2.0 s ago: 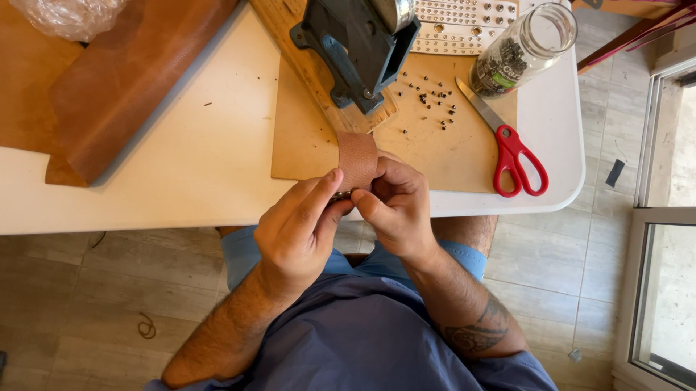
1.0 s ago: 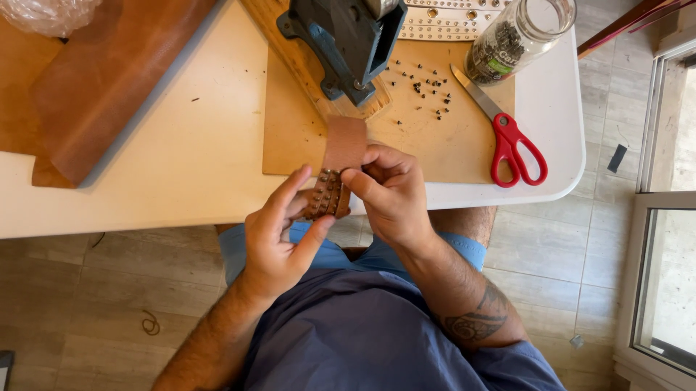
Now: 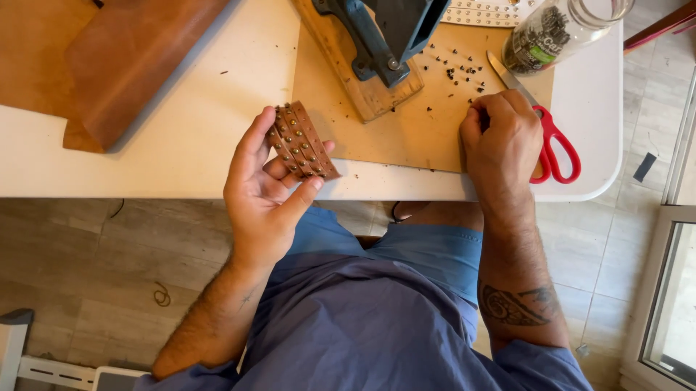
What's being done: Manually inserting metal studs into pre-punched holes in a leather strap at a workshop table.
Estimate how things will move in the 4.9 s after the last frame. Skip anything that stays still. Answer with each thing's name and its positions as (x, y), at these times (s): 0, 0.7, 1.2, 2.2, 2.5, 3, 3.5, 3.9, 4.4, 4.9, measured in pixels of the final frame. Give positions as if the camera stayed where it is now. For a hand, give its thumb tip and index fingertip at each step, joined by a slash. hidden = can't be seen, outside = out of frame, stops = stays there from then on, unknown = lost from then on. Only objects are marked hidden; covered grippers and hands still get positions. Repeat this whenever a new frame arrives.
studded brown leather strap: (300, 143) (330, 148) (335, 150) (350, 155) (337, 146) (349, 175) (357, 175) (356, 180) (359, 181) (356, 166)
small metal stud: (471, 103) (369, 174) (373, 176) hidden hidden (360, 160) (363, 156) hidden hidden hidden
left hand: (319, 179)/(272, 114) (351, 177)/(283, 114) (353, 175)/(290, 114) (327, 168)/(362, 159) (328, 146)/(332, 134) (350, 151)/(349, 156) (357, 152)/(358, 151) (360, 152)/(364, 148) (369, 164)/(369, 163) (376, 184)/(365, 176)
right hand: (478, 111)/(480, 107) (373, 174)/(371, 173) (378, 173)/(377, 172) (374, 168)/(375, 166) (382, 165)/(379, 166) (369, 161)/(367, 155) (368, 154)/(369, 152) (365, 148)/(369, 153) (369, 158)/(367, 164) (374, 175)/(378, 178)

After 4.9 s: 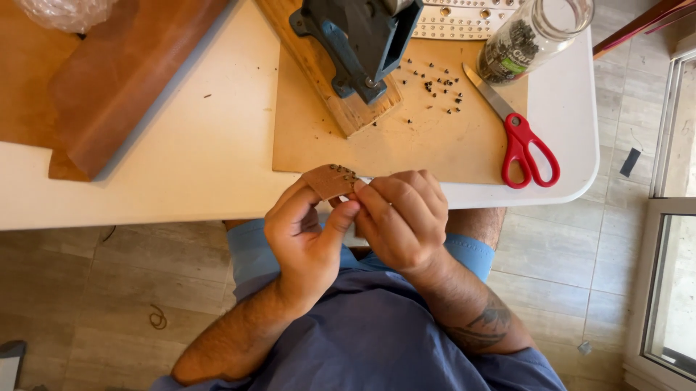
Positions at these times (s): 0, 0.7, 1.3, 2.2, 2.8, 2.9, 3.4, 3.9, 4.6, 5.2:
studded brown leather strap: (335, 182) (326, 180) (319, 186) (334, 174) (332, 164) (332, 164) (337, 172) (351, 187) (332, 178) (324, 162)
left hand: (355, 199)/(345, 191) (315, 178)/(320, 182) (307, 176)/(309, 191) (331, 171)/(331, 186) (328, 172)/(339, 180) (330, 173)/(341, 181) (332, 179)/(344, 189) (349, 196)/(340, 200) (329, 181)/(325, 192) (317, 172)/(311, 168)
right hand: (353, 190)/(358, 194) (361, 183)/(360, 185) (436, 91)/(440, 92) (342, 176)/(342, 176) (343, 176)/(346, 175) (342, 177)/(347, 175) (345, 184)/(352, 182) (352, 205)/(360, 195) (454, 107)/(454, 106) (448, 114)/(451, 117)

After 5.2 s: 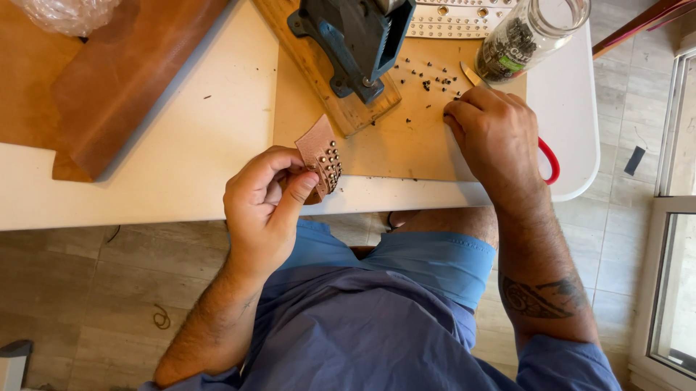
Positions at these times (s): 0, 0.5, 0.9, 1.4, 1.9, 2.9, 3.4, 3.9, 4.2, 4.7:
studded brown leather strap: (323, 161) (334, 164) (381, 198) (378, 197) (381, 200) (378, 194) (377, 194) (373, 189) (373, 190) (370, 183)
left hand: (316, 170)/(310, 167) (326, 182)/(317, 157) (358, 203)/(350, 174) (352, 190)/(337, 188) (348, 192)/(342, 191) (355, 187)/(348, 194) (353, 186)/(352, 196) (347, 190)/(348, 204) (348, 194)/(350, 207) (345, 195)/(352, 188)
right hand: (449, 112)/(451, 115) (450, 104)/(454, 117) (354, 181)/(368, 195) (361, 191)/(364, 193) (368, 206)/(374, 207) (361, 201)/(370, 191) (361, 199)/(368, 194) (359, 196)/(366, 199) (356, 198)/(364, 200) (355, 190)/(357, 191)

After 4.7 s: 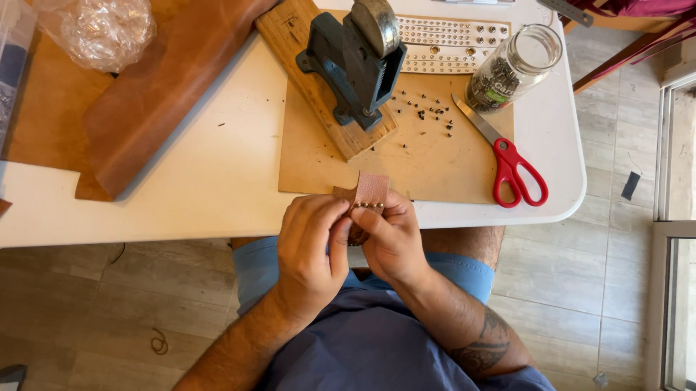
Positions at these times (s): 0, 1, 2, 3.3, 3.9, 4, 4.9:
studded brown leather strap: (368, 202) (370, 201) (376, 202) (325, 198) (325, 195) (331, 194) (338, 191)
left hand: (344, 211)/(351, 205) (345, 201)/(347, 203) (347, 201)/(351, 202) (305, 200)/(308, 202) (313, 194)/(314, 197) (317, 193)/(320, 195) (334, 196)/(336, 194)
right hand: (354, 209)/(356, 210) (359, 205)/(358, 209) (353, 208)/(354, 212) (427, 108)/(425, 107) (412, 123)/(410, 123) (376, 171)/(374, 176) (340, 201)/(341, 194)

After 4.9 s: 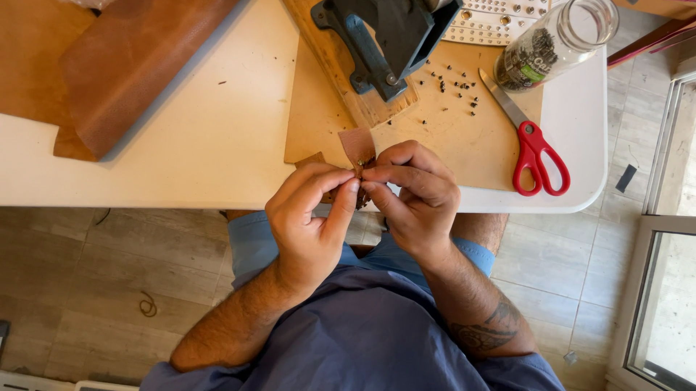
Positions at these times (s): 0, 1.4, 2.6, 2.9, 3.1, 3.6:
studded brown leather strap: (359, 168) (358, 169) (358, 181) (389, 217) (386, 257) (384, 258)
left hand: (355, 174)/(357, 172) (350, 176)/(356, 174) (341, 183)/(340, 185) (376, 230)/(367, 251) (365, 230)/(366, 245) (371, 216)/(364, 236)
right hand: (360, 179)/(362, 172) (355, 183)/(362, 174) (406, 159)/(407, 169) (404, 172)/(404, 174) (403, 228)/(396, 224) (396, 240)/(391, 232)

